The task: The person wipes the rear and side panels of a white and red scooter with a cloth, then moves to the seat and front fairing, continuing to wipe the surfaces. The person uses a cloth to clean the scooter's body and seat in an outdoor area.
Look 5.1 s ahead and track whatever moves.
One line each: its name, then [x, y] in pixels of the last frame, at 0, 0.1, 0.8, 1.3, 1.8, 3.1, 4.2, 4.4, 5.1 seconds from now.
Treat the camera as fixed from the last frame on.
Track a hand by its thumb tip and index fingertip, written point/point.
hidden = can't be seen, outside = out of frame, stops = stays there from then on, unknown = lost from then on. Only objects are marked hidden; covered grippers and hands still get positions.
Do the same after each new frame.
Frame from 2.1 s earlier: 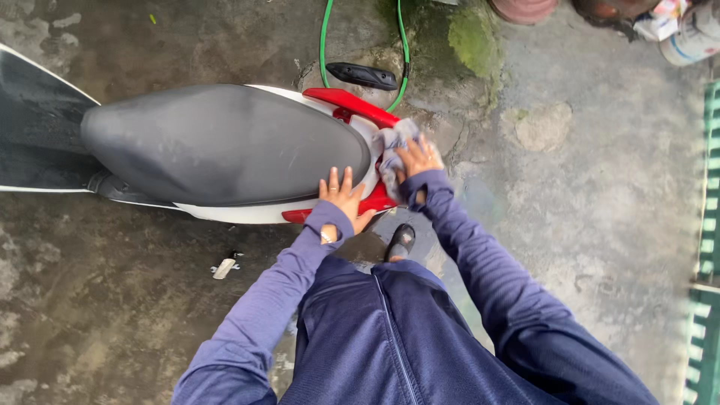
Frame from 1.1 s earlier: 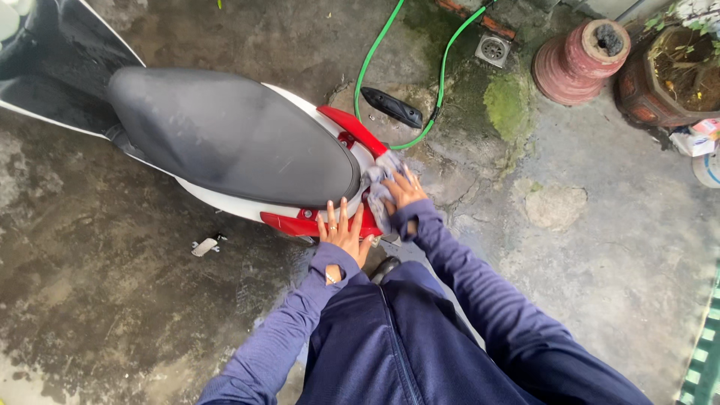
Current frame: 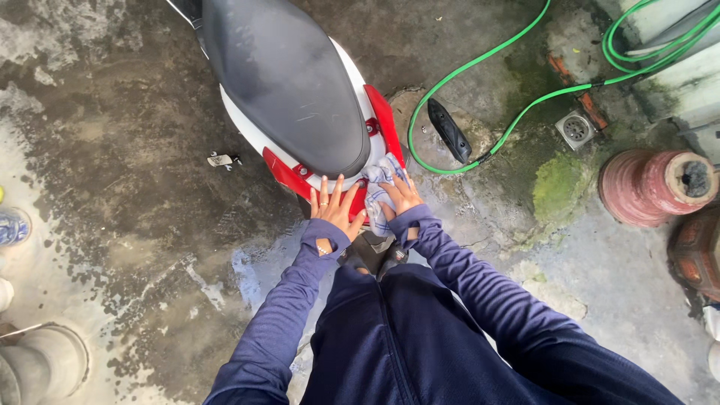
pale blue patterned cloth: [381, 187] [380, 186] [386, 162] [390, 174] [392, 177] [392, 147] [390, 123] [379, 106] [372, 98]
left hand: [364, 213]/[357, 184] [363, 214]/[356, 185] [362, 213]/[355, 184] [363, 212]/[355, 182] [369, 204]/[356, 178] [401, 197]/[371, 175] [410, 150]/[385, 132] stops
right hand: [381, 203]/[380, 185] [382, 198]/[380, 181] [386, 169]/[386, 151] [391, 178]/[392, 160] [394, 192]/[390, 171] [393, 152]/[388, 133] [394, 130]/[382, 112] [382, 110]/[373, 94] [371, 96]/[363, 83]

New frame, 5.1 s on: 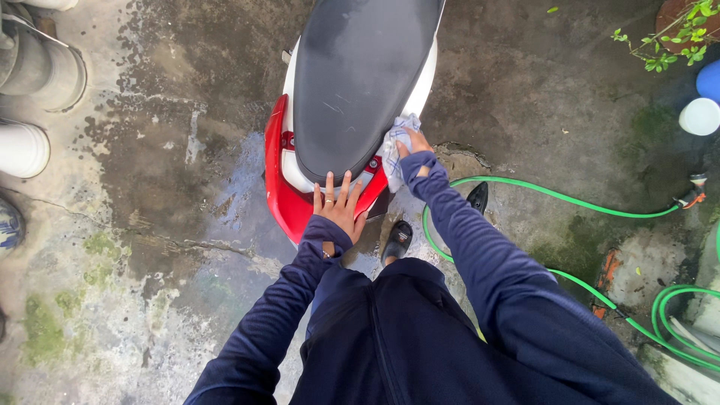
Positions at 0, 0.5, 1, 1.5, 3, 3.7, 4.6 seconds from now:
pale blue patterned cloth: [397, 144] [398, 145] [389, 156] [386, 163] [457, 277] [566, 266] [483, 129]
left hand: [365, 214]/[360, 182] [368, 214]/[361, 181] [367, 215]/[360, 182] [367, 215]/[361, 183] [369, 229]/[364, 199] [385, 226]/[363, 193] [411, 194]/[390, 165]
right hand: [397, 142]/[403, 125] [397, 144]/[402, 127] [373, 164]/[386, 137] [375, 175]/[384, 151] [457, 273]/[464, 258] [567, 263]/[567, 247] [486, 136]/[482, 118]

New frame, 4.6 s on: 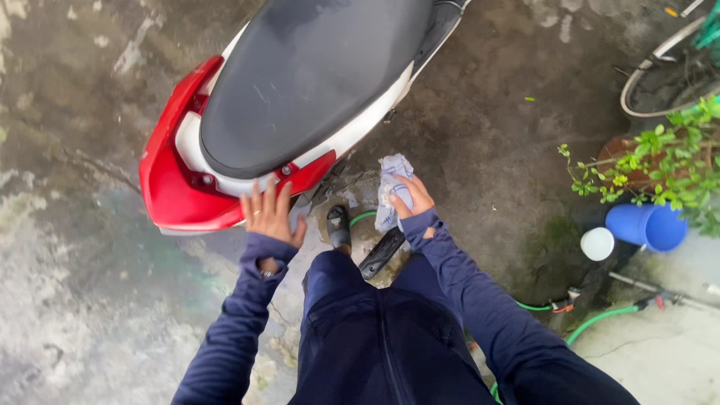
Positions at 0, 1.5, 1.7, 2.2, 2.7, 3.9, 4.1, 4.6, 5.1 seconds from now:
pale blue patterned cloth: [393, 187] [358, 134] [348, 142] [344, 144] [342, 143] [380, 119] [388, 112] stops
left hand: [300, 219]/[289, 183] [343, 180]/[334, 154] [342, 181]/[334, 153] [344, 181]/[335, 150] [344, 179]/[334, 150] [345, 179]/[336, 150] [345, 179]/[335, 150] [347, 178]/[336, 150] [352, 174]/[337, 151]
right hand: [392, 195]/[397, 177] [354, 155]/[351, 136] [344, 165]/[339, 146] [337, 165]/[334, 152] [337, 169]/[334, 154] [374, 137]/[372, 118] [387, 109]/[394, 97] [390, 102]/[400, 93] [386, 109]/[397, 100]

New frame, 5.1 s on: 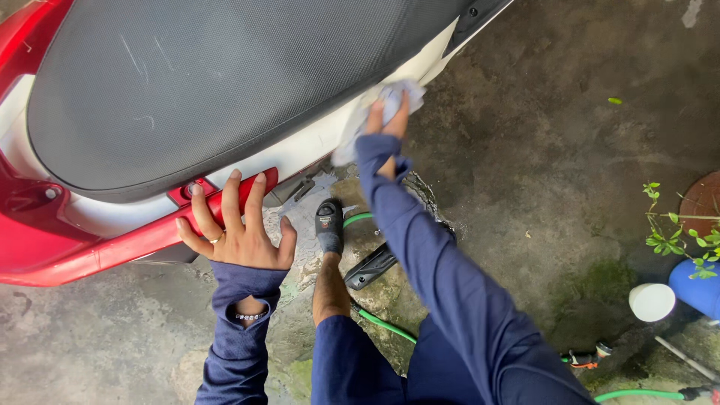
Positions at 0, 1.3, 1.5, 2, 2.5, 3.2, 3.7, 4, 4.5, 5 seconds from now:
pale blue patterned cloth: [380, 113] [429, 66] [399, 96] [414, 91] [374, 125] [336, 139] [324, 57] [195, 108] [146, 129] [126, 132]
left hand: [285, 220]/[263, 178] [286, 216]/[263, 177] [284, 213]/[261, 178] [286, 212]/[266, 175] [285, 215]/[263, 176] [283, 222]/[263, 175] [273, 239]/[246, 187] [163, 253]/[100, 204] [33, 238]/outside [8, 244]/outside
right hand: [379, 106]/[403, 91] [432, 56]/[444, 47] [398, 94]/[417, 75] [425, 85]/[432, 78] [384, 117]/[403, 115] [325, 173]/[326, 136] [318, 101]/[310, 55] [217, 167]/[161, 133] [170, 191]/[109, 154] [144, 191]/[84, 157]

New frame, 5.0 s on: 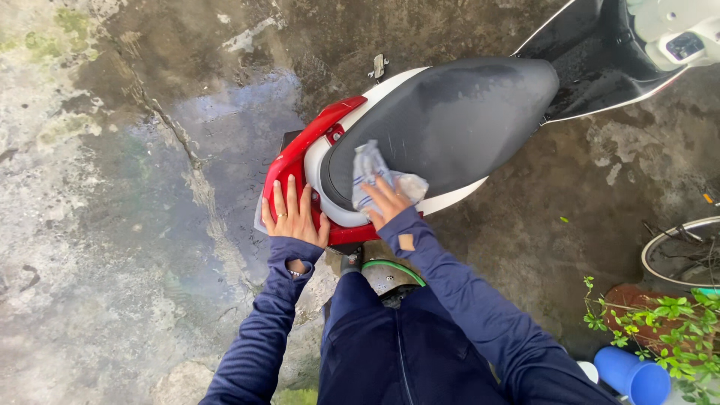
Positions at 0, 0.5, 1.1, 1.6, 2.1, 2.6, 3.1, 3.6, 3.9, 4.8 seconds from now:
pale blue patterned cloth: [382, 178] [420, 161] [400, 148] [381, 141] [360, 139] [370, 133] [398, 153] [385, 203] [396, 218] [353, 229]
left hand: [324, 218]/[309, 186] [325, 218]/[310, 187] [327, 215]/[309, 182] [325, 215]/[304, 180] [320, 218]/[303, 187] [317, 220]/[303, 191] [319, 219]/[305, 191] [335, 234]/[323, 201] [340, 262]/[342, 230] [295, 266]/[307, 238]
right hand: [369, 207]/[359, 184] [406, 185]/[406, 163] [388, 178]/[382, 155] [372, 163]/[364, 143] [347, 156]/[338, 137] [357, 145]/[349, 126] [391, 175]/[384, 155] [386, 234]/[377, 215] [394, 241]/[385, 229] [338, 250]/[331, 233]

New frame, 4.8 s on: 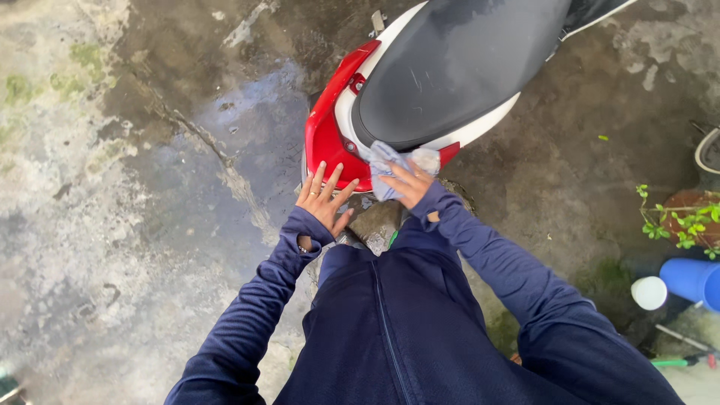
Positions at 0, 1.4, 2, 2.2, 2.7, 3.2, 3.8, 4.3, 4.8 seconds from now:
pale blue patterned cloth: [397, 169] [385, 169] [342, 162] [368, 173] [346, 160] [340, 169] [342, 167] stops
left hand: [352, 210]/[359, 181] [337, 199]/[346, 168] [304, 190]/[311, 153] [305, 187]/[311, 148] [303, 180]/[313, 145] [285, 155]/[310, 130] [289, 150]/[314, 130] stops
right hand: [387, 192]/[378, 177] [376, 193]/[364, 175] [320, 189]/[315, 161] [353, 203]/[344, 173] [318, 178]/[319, 150] [313, 177]/[322, 151] [311, 177]/[325, 152] [317, 179]/[333, 156] [323, 178]/[341, 158]

